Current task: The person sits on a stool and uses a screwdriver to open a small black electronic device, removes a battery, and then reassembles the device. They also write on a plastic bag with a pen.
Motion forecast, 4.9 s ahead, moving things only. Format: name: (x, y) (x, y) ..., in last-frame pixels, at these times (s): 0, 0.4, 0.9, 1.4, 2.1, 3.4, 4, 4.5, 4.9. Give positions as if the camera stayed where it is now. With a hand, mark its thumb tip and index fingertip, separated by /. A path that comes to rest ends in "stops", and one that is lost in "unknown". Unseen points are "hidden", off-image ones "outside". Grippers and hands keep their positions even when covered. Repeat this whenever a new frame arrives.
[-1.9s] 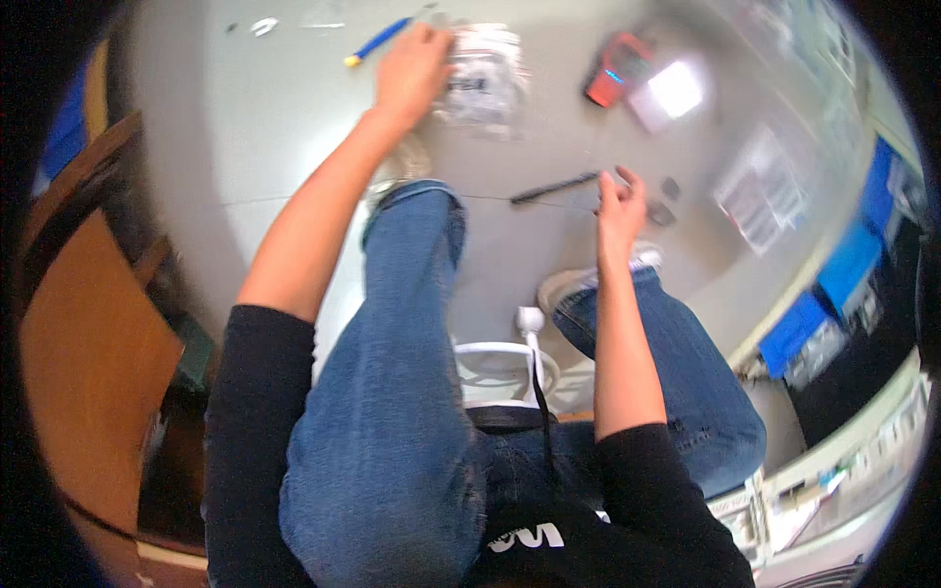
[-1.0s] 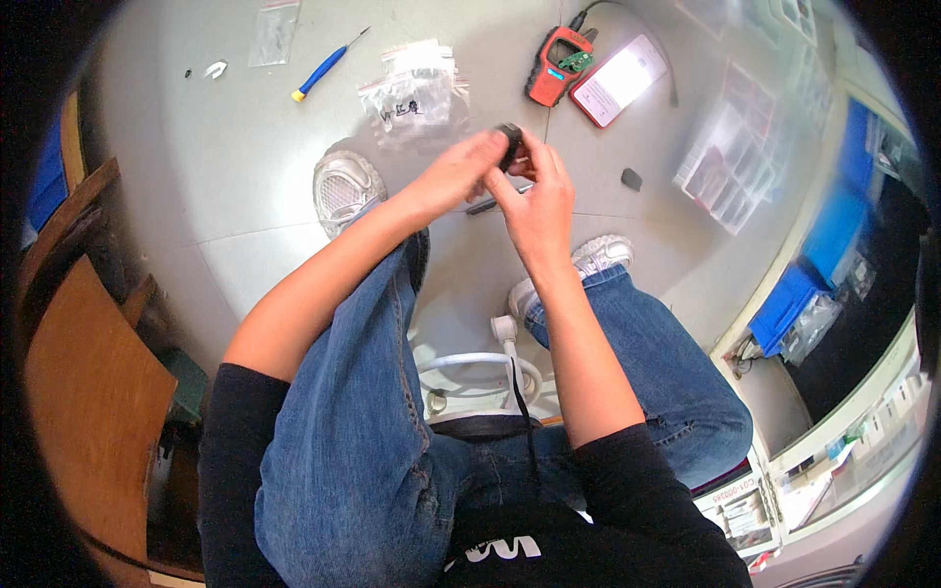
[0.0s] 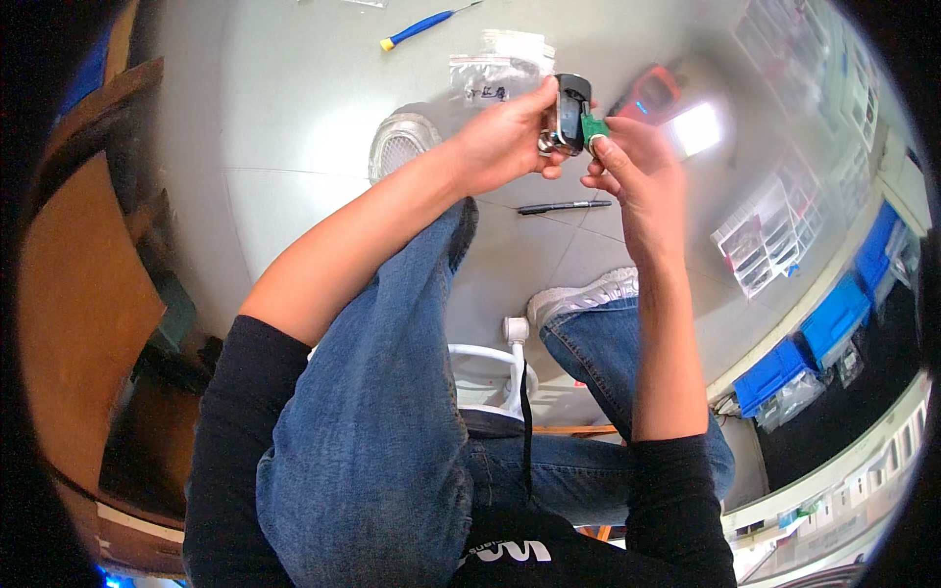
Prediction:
black car key fob with silver trim: (570, 112) (570, 108) (572, 115) (570, 128) (582, 140) (566, 151) (534, 136) (429, 46) (461, 76)
small green circuit board: (593, 129) (574, 121) (575, 123) (576, 128) (578, 138) (566, 152) (537, 137) (442, 48) (473, 79)
small black battery cover: (676, 223) (676, 223) (676, 223) (676, 223) (676, 223) (643, 203) (591, 199) (604, 185) (614, 175)
silver coin cell battery: (598, 143) (576, 137) (575, 138) (575, 139) (573, 146) (564, 157) (535, 143) (441, 53) (473, 83)
left hand: (548, 76)/(598, 109) (552, 79)/(605, 110) (559, 85)/(603, 118) (561, 89)/(595, 134) (561, 101)/(600, 141) (553, 117)/(589, 143) (525, 103)/(556, 122) (417, 29)/(458, 36) (450, 54)/(489, 61)
right hand: (602, 139)/(604, 120) (573, 156)/(589, 125) (576, 155)/(583, 129) (571, 146)/(601, 117) (595, 151)/(614, 124) (629, 201)/(638, 209) (597, 180)/(602, 187) (586, 178)/(600, 192) (610, 180)/(629, 182)

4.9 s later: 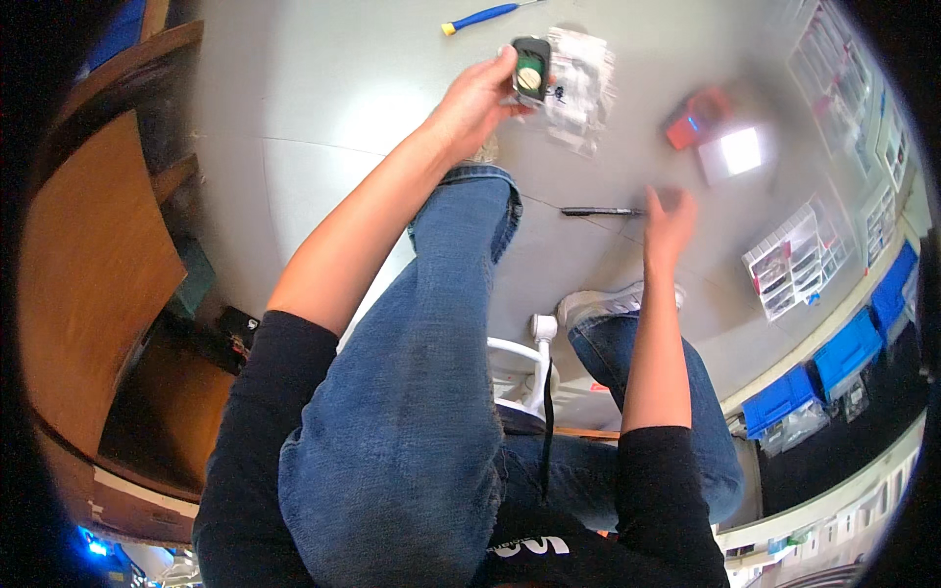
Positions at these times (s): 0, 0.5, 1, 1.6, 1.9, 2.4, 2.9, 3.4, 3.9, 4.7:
black car key fob with silver trim: (531, 71) (598, 152) (592, 150) (598, 170) (602, 180) stops
small green circuit board: (529, 73) (595, 160) (598, 179) (578, 149) (461, 70) (532, 84) (567, 118) (562, 132) (561, 127) (461, 80)
blue screwdriver with yellow cap: (484, 15) (484, 15) (484, 15) (484, 15) (472, 18) (660, 142) (651, 219) (633, 231) (645, 241) (545, 141)
silver coin cell battery: (529, 78) (567, 135) (597, 189) (525, 114) (481, 76) (549, 99) (576, 137) (575, 153) (566, 153) hidden
left hand: (510, 47)/(546, 58) (600, 136)/(607, 153) (597, 141)/(597, 146) (582, 149)/(582, 154) (468, 58)/(483, 66) (517, 74)/(556, 85) (552, 102)/(590, 127) (553, 117)/(585, 147) (552, 114)/(584, 134) (451, 70)/(476, 68)
right hand: (650, 188)/(668, 192) (599, 173)/(610, 158) (599, 197)/(616, 187) (584, 169)/(595, 151) (509, 27)/(491, 1) (647, 127)/(645, 100) (632, 178)/(652, 178) (614, 184)/(633, 192) (628, 191)/(640, 188) (526, 120)/(538, 117)

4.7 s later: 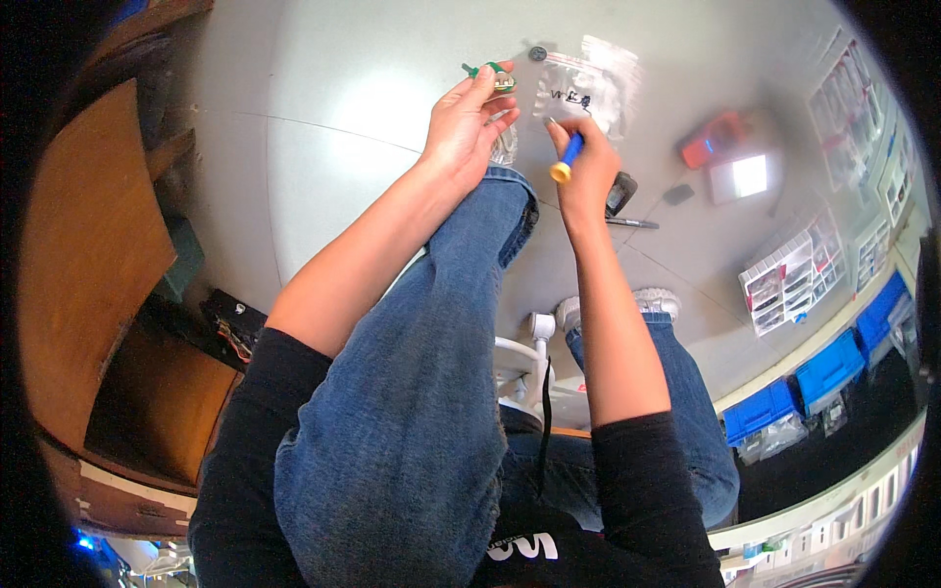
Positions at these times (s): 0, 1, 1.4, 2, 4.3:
black car key fob with silver trim: (620, 193) (620, 193) (620, 193) (618, 186) (586, 172)
small green circuit board: (494, 78) (603, 209) (616, 217) (638, 214) (582, 170)
blue screwdriver with yellow cap: (572, 150) (616, 248) (627, 256) (650, 261) (668, 206)
left hand: (487, 67)/(510, 68) (613, 197)/(602, 192) (624, 198)/(617, 207) (602, 180)/(608, 173) (591, 154)/(599, 141)
right hand: (552, 126)/(563, 123) (591, 221)/(614, 210) (612, 228)/(626, 224) (633, 231)/(645, 227) (652, 192)/(672, 198)

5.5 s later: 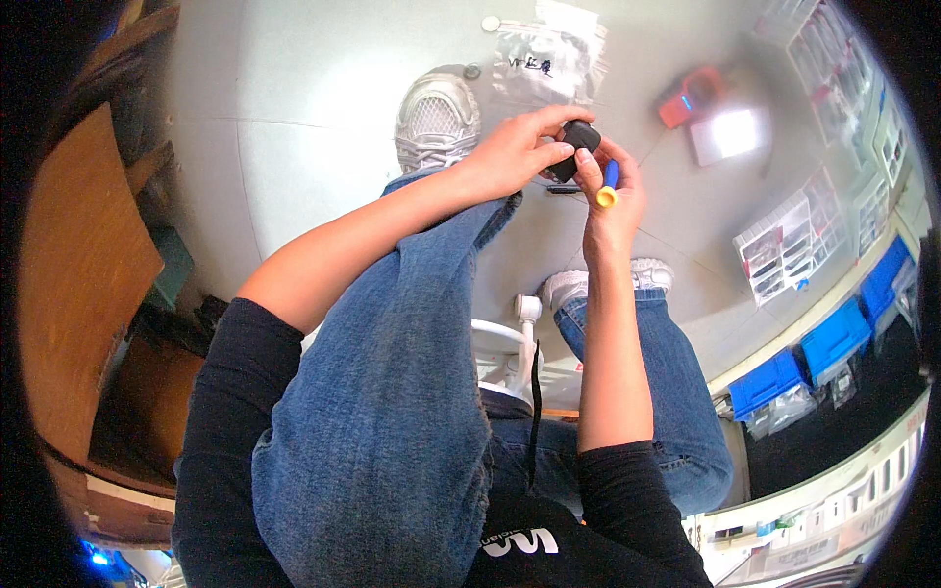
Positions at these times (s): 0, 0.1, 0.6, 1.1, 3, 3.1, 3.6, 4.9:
black car key fob with silver trim: (573, 148) (574, 151) (591, 161) (589, 156) (647, 259) (663, 287) (684, 477) (712, 453)
small black battery cover: (575, 147) (576, 150) (595, 161) (591, 158) hidden hidden hidden hidden
blue screwdriver with yellow cap: (610, 176) (612, 178) (629, 195) (623, 199) (687, 299) (703, 329) (740, 478) (744, 468)
small clear zip bag with handwriting: (531, 63) (531, 63) (531, 63) (531, 63) (578, 77) (619, 76) (769, 449) (705, 420)
left hand: (569, 152)/(590, 117) (568, 156)/(585, 112) (576, 176)/(578, 162) (577, 174)/(570, 152) (572, 76)/(554, 66) (606, 84)/(583, 69) (737, 440)/(737, 433) (686, 401)/(714, 384)
right hand: (580, 153)/(592, 144) (579, 157)/(592, 146) (599, 165)/(607, 149) (598, 159)/(610, 150) (669, 270)/(683, 238) (683, 304)/(699, 269) (734, 478)/(719, 455) (752, 456)/(759, 440)

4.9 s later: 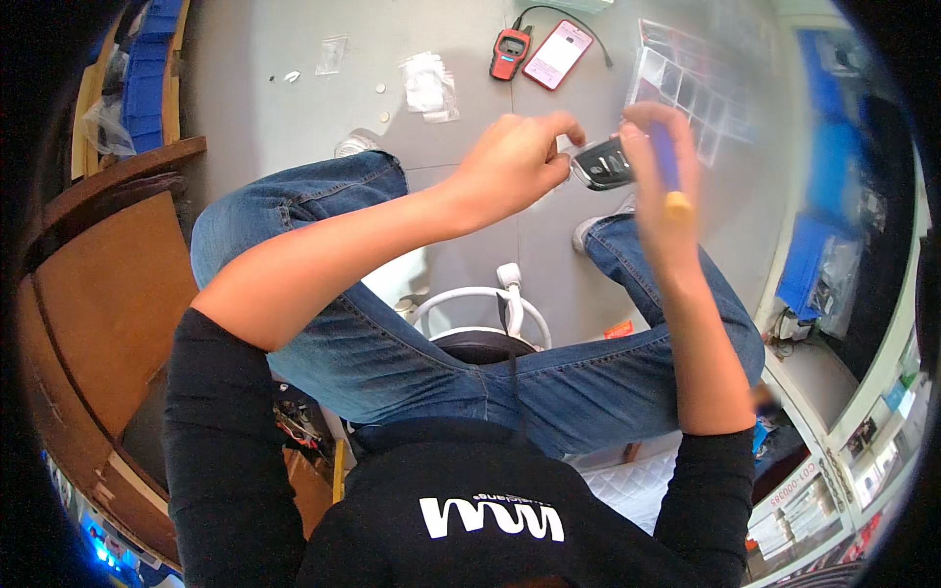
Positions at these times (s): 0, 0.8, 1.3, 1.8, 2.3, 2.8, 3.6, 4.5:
black car key fob with silver trim: (604, 163) (605, 142) (610, 126) (604, 124) (618, 146) (629, 165) (669, 164) (761, 141)
blue screwdriver with yellow cap: (666, 159) (697, 146) (708, 177) (712, 180) (702, 205) (662, 230) (762, 220) (816, 206)
small clear zip bag with handwriting: (576, 153) (613, 128) (616, 112) (617, 111) (617, 101) (628, 159) (670, 146) (761, 139)
left hand: (557, 159)/(571, 137) (623, 118)/(636, 106) (633, 78)/(633, 68) (642, 79)/(644, 76) (632, 104)/(648, 81) (606, 135)/(622, 121) (617, 112)/(614, 95) (620, 156)/(617, 153)
right hand: (631, 127)/(632, 120) (661, 110)/(652, 85) (641, 122)/(643, 101) (641, 121)/(645, 101) (658, 120)/(666, 111) (630, 151)/(640, 143) (710, 153)/(697, 156) (789, 163)/(774, 164)

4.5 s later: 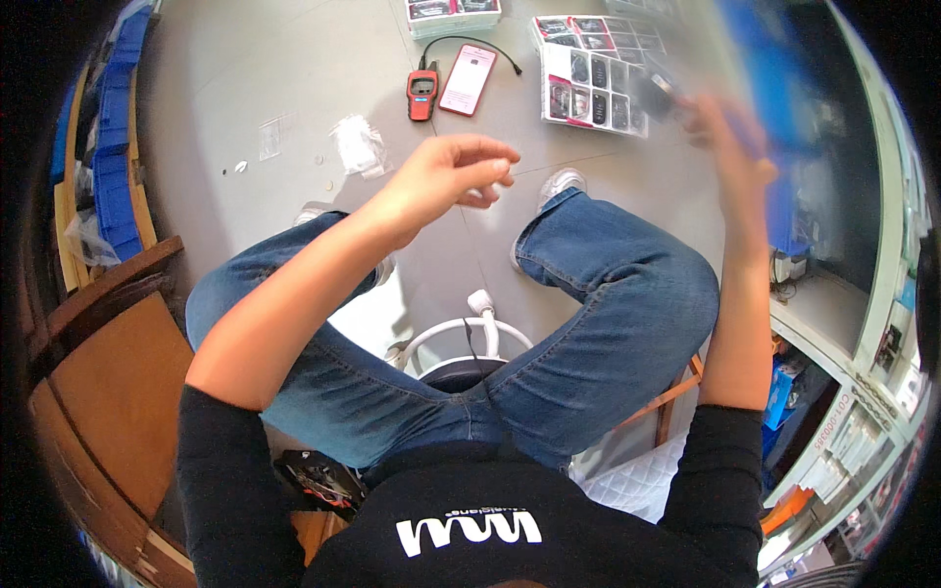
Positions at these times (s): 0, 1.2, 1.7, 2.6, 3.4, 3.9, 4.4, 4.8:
black car key fob with silver trim: (656, 93) (608, 176) (596, 184) (596, 184) (596, 184) hidden hidden hidden
blue screwdriver with yellow cap: (747, 135) (618, 211) (659, 99) (661, 101) (613, 92) (494, 87) (551, 11) (525, 73)
small clear zip bag with handwriting: (656, 90) (608, 175) (596, 184) (596, 184) (596, 184) hidden hidden hidden
black flip key fob with round emblem: (645, 84) (645, 84) (645, 84) hidden (667, 81) (407, 104) (394, 128) (370, 114)
left hand: (511, 163)/(518, 160) (442, 187)/(446, 192) (436, 186)/(437, 194) (434, 182)/(443, 189) (446, 168)/(450, 172) (437, 130)/(422, 63) (357, 82)/(446, 86) (344, 82)/(407, 73)
right hand: (700, 102)/(688, 110) (616, 190)/(619, 188) (656, 90)/(658, 89) (662, 104)/(659, 84) (665, 88)/(674, 81) (450, 86)/(455, 77) (474, 40)/(478, 15) (473, 74)/(477, 44)

